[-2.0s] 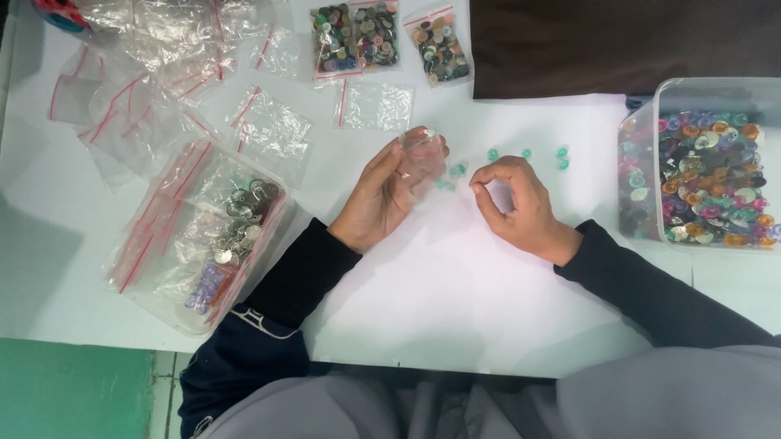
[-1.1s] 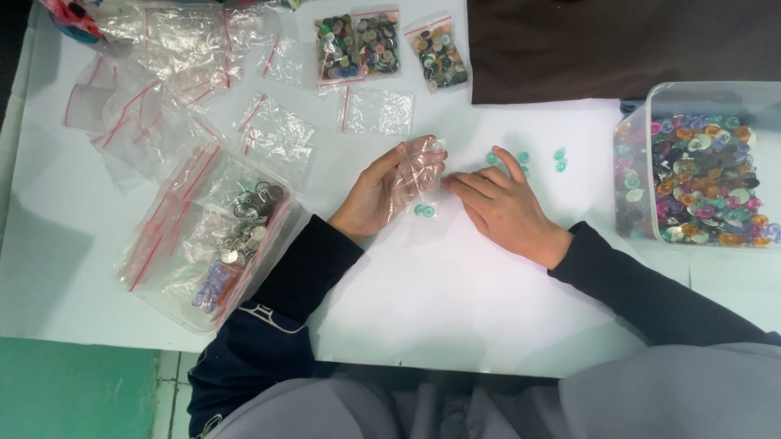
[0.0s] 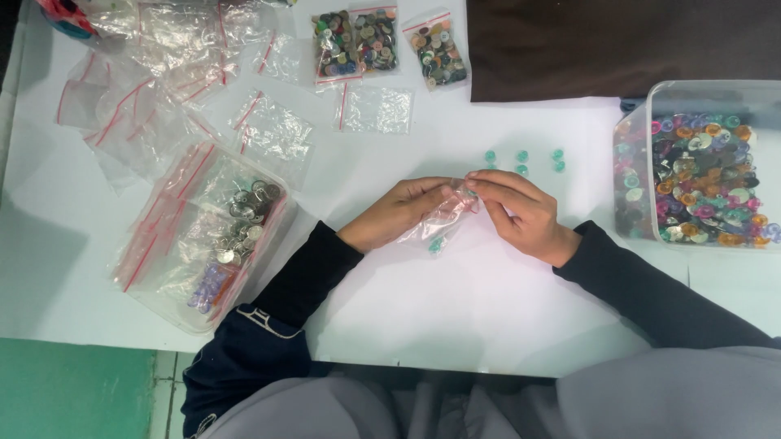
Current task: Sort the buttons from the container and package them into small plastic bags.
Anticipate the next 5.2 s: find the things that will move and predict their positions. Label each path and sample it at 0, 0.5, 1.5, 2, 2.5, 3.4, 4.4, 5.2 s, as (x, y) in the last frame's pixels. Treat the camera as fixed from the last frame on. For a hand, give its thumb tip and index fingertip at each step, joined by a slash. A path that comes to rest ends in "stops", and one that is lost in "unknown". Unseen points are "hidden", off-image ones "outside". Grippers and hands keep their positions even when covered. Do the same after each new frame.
small clear zip bag with red seal: (444, 217) (442, 196) (454, 217) (434, 188) (458, 214) (456, 199) (462, 201) (488, 157)
pair of teal buttons: (491, 160) (491, 160) (458, 187) hidden hidden hidden hidden hidden
left hand: (453, 185)/(475, 177) (425, 168)/(452, 153) (446, 188)/(469, 172) (414, 159)/(440, 142) (453, 181)/(479, 172) (439, 165)/(464, 155) (447, 170)/(474, 157) (472, 195)/(476, 173)
right hand: (480, 187)/(469, 183) (511, 172)/(490, 161) (468, 191)/(462, 179) (520, 178)/(511, 157) (515, 175)/(510, 160) (547, 194)/(538, 183) (500, 184)/(495, 151) (490, 177)/(494, 174)

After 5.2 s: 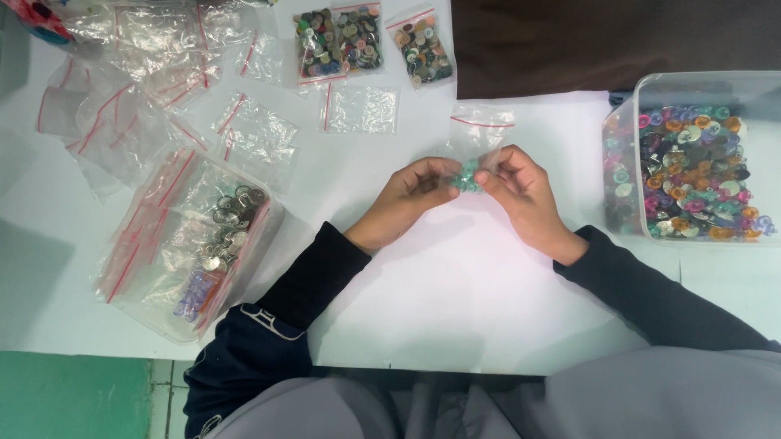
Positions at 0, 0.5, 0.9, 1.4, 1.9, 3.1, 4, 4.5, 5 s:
small clear zip bag with red seal: (476, 151) (452, 164) (464, 162) (464, 161) (471, 164) (463, 159) (475, 166) (456, 163) (456, 180)
left hand: (461, 191)/(465, 169) (446, 195)/(447, 184) (455, 196)/(449, 178) (465, 206)/(457, 181) (463, 207)/(455, 182) (450, 198)/(448, 179) (452, 184)/(454, 176) (459, 198)/(455, 178) (466, 204)/(460, 185)
right hand: (479, 172)/(483, 169) (457, 197)/(462, 183) (471, 186)/(474, 176) (465, 190)/(470, 175) (468, 187)/(476, 176) (481, 171)/(479, 164) (469, 183)/(468, 175) (477, 183)/(474, 175) (470, 187)/(469, 178)

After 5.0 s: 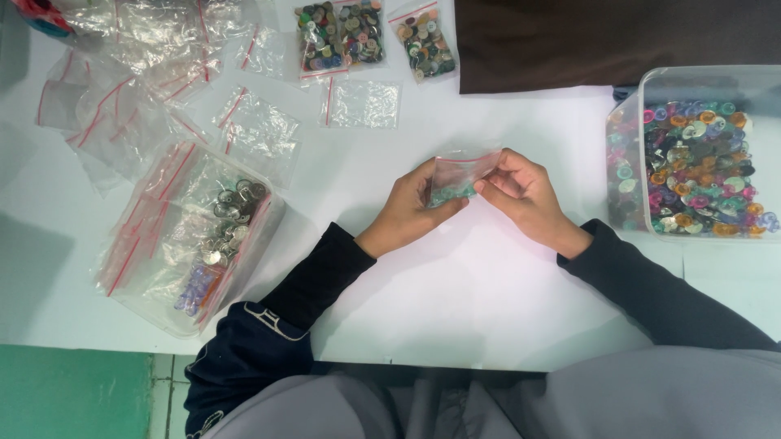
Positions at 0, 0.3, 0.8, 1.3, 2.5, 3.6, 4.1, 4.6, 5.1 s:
small clear zip bag with red seal: (461, 177) (458, 176) (458, 164) (467, 162) (492, 161) (492, 167) (483, 164) (477, 169) (474, 175)
left hand: (472, 200)/(465, 182) (466, 199)/(458, 184) (471, 201)/(463, 177) (472, 208)/(459, 173) (468, 191)/(464, 180) (464, 187)/(466, 182) (457, 181)/(460, 185) (459, 192)/(456, 189) (462, 189)/(464, 181)

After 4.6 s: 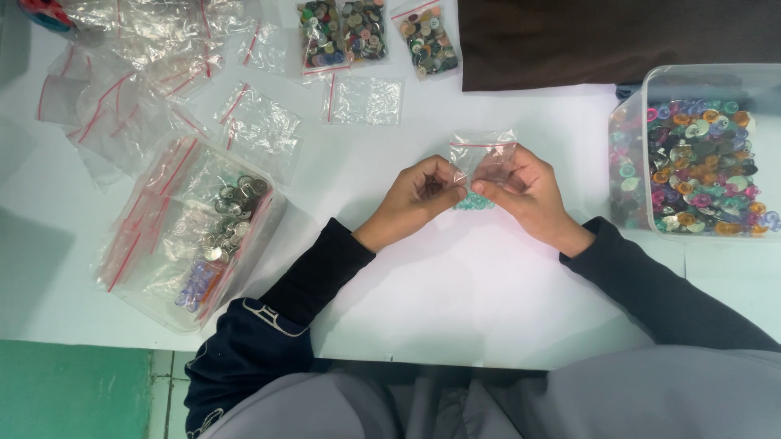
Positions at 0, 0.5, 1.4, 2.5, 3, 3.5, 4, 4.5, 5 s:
small clear zip bag with red seal: (480, 169) (477, 176) (465, 198) (465, 214) (459, 204) (454, 201) (394, 232) (188, 223) (208, 227)
left hand: (462, 192)/(458, 190) (464, 190)/(466, 182) (447, 169)/(444, 184) (460, 182)/(451, 193) (455, 175)/(443, 187) (443, 171)/(438, 186) (393, 251)/(384, 232) (170, 303)/(105, 289) (167, 277)/(161, 266)
right hand: (474, 186)/(481, 169) (478, 185)/(482, 170) (488, 164)/(485, 181) (471, 178)/(471, 193) (480, 167)/(482, 188) (481, 168)/(478, 189) (419, 237)/(420, 237) (202, 233)/(205, 229) (201, 224)/(209, 222)

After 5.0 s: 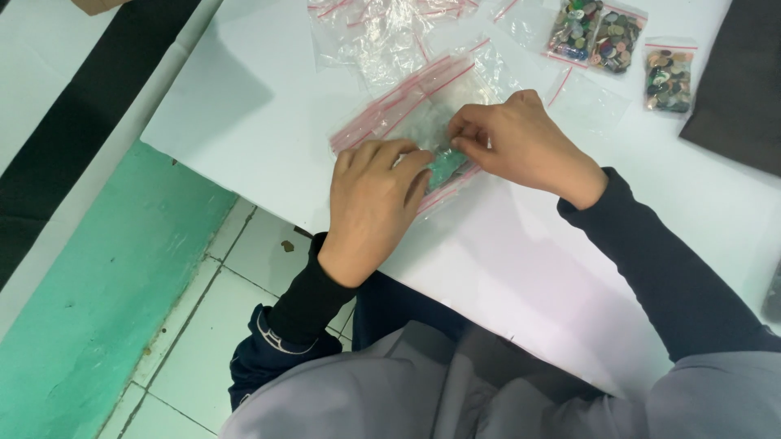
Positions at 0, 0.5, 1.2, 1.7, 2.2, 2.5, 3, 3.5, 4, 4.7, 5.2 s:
left hand: (422, 172)/(429, 160) (423, 181)/(434, 153) (418, 165)/(423, 143) (425, 166)/(425, 144) (496, 187)/(502, 149) (585, 218)/(608, 176) outside outside outside outside outside
right hand: (457, 141)/(455, 142) (453, 145)/(453, 136) (449, 164)/(451, 150) (448, 153)/(451, 145) (511, 166)/(512, 157) (616, 205)/(616, 184) outside outside outside outside outside

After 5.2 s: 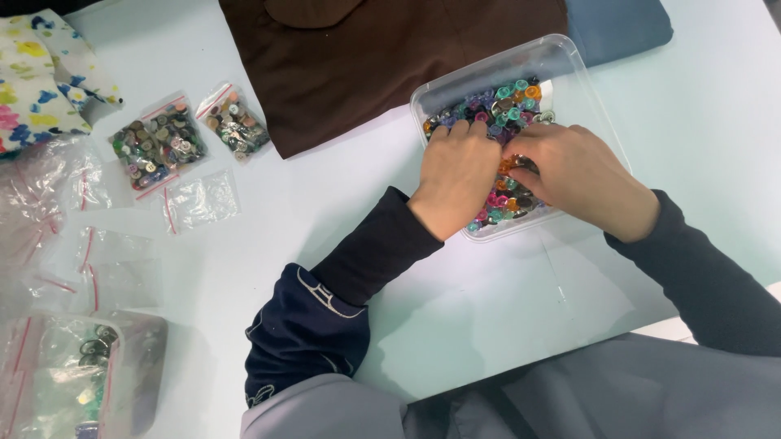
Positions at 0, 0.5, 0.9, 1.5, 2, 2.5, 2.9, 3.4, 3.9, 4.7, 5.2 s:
orange button: hidden hidden (373, 261) (375, 188) (378, 186) (379, 186) (380, 186) (382, 186) (382, 186) hidden hidden
orange button: hidden hidden hidden hidden hidden hidden hidden hidden (507, 132) (304, 227) (309, 216)
left hand: (474, 152)/(481, 168) (478, 139)/(489, 112) (350, 200)/(350, 193) (348, 209)/(346, 198) (350, 208)/(347, 197) (358, 213)/(343, 182) (440, 202)/(436, 189) (475, 157)/(486, 164) (482, 136)/(488, 135) (265, 237)/(265, 227) (266, 234)/(265, 225)
right hand: (514, 171)/(510, 163) (515, 141)/(505, 135) (369, 272)/(359, 260) (371, 197)/(364, 185) (375, 196)/(367, 187) (368, 212)/(351, 193) (474, 186)/(467, 160) (500, 175)/(495, 173) (518, 142)/(502, 128) (307, 231)/(304, 223) (312, 222)/(307, 213)

